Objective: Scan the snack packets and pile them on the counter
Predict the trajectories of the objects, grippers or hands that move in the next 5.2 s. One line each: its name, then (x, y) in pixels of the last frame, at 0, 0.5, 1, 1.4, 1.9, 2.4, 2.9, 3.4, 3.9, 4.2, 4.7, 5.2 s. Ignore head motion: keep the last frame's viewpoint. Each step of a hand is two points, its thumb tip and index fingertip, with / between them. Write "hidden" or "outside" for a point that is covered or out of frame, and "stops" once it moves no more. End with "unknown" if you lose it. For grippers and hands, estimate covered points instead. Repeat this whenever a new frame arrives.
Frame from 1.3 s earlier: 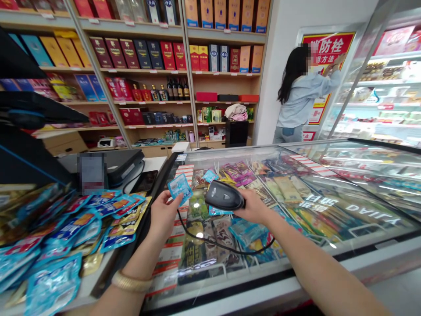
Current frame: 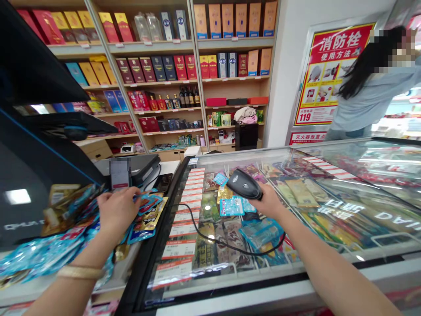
black barcode scanner: (244, 184) (247, 179) (249, 176) (248, 177) (248, 179) (235, 195) (234, 195) (235, 195) (248, 181) (248, 181) (254, 173) (252, 174)
small blue snack packet: (230, 207) (230, 207) (235, 204) (234, 209) (218, 199) (204, 186) (204, 187) (203, 187) (158, 181) (149, 195) (163, 187) (163, 187)
left hand: (139, 196)/(140, 197) (152, 192)/(154, 188) (229, 211)/(229, 198) (228, 218)/(225, 204) (220, 204)/(217, 203) (211, 191)/(207, 187) (211, 191)/(207, 187) (210, 191)/(206, 187) (153, 187)/(157, 185) (137, 195)/(143, 194) (209, 195)/(208, 182) (239, 210)/(242, 199)
right hand: (249, 198)/(244, 192) (251, 193)/(247, 186) (253, 190)/(250, 183) (251, 190)/(251, 186) (251, 192)/(249, 186) (244, 208)/(239, 201) (244, 209)/(239, 202) (243, 208)/(237, 200) (252, 195)/(249, 189) (253, 193)/(250, 188) (256, 187)/(255, 183) (256, 187)/(255, 182)

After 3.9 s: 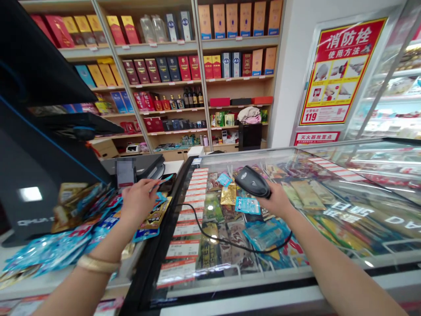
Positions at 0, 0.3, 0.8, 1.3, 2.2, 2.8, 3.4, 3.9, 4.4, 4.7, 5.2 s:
black barcode scanner: (252, 182) (252, 181) (258, 174) (257, 174) (254, 180) (236, 201) (237, 201) (248, 187) (252, 181) (254, 177) (254, 178)
small blue snack packet: (162, 181) (154, 194) (167, 186) stops
small blue snack packet: (248, 205) (248, 205) (248, 205) (254, 202) (215, 191) (199, 188) (198, 189) (171, 182) hidden hidden hidden
small gold snack packet: (228, 195) (228, 195) (228, 195) (228, 195) (228, 195) (228, 195) (228, 195) (228, 195) (228, 195) (228, 195) (238, 196)
left hand: (158, 186)/(162, 184) (142, 194)/(148, 193) (213, 195)/(212, 182) (243, 210)/(245, 199) (218, 198)/(212, 194) (205, 192)/(199, 190) (205, 193)/(198, 191) (168, 185)/(170, 180) (160, 184)/(160, 187) (206, 188)/(202, 189) (238, 206)/(225, 196)
right hand: (256, 196)/(253, 190) (257, 193)/(254, 188) (261, 188)/(260, 183) (260, 187)/(259, 183) (256, 193)/(254, 185) (242, 214)/(239, 207) (243, 214)/(239, 208) (250, 200)/(248, 193) (254, 193)/(252, 187) (256, 191)/(253, 183) (257, 191)/(255, 186)

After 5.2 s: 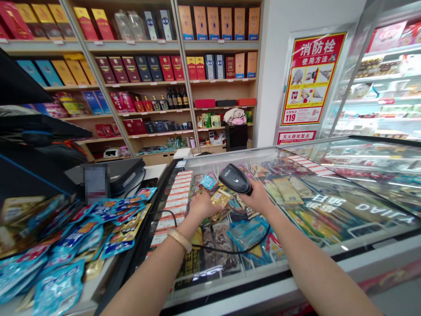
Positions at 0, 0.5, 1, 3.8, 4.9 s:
black barcode scanner: (235, 179) (224, 192) (223, 195) (231, 181) (218, 200)
small gold snack packet: (220, 199) (195, 195) (194, 192) hidden hidden
small light-blue snack packet: (209, 182) (209, 182) (209, 182) (214, 189) (192, 189)
left hand: (222, 209)/(209, 200) (196, 203)/(191, 204) (196, 202)/(190, 203) (213, 197)/(209, 190) (196, 197)/(181, 183)
right hand: (238, 193)/(236, 187) (230, 206)/(225, 197) (230, 208)/(223, 197) (235, 194)/(235, 187) (225, 212)/(224, 206)

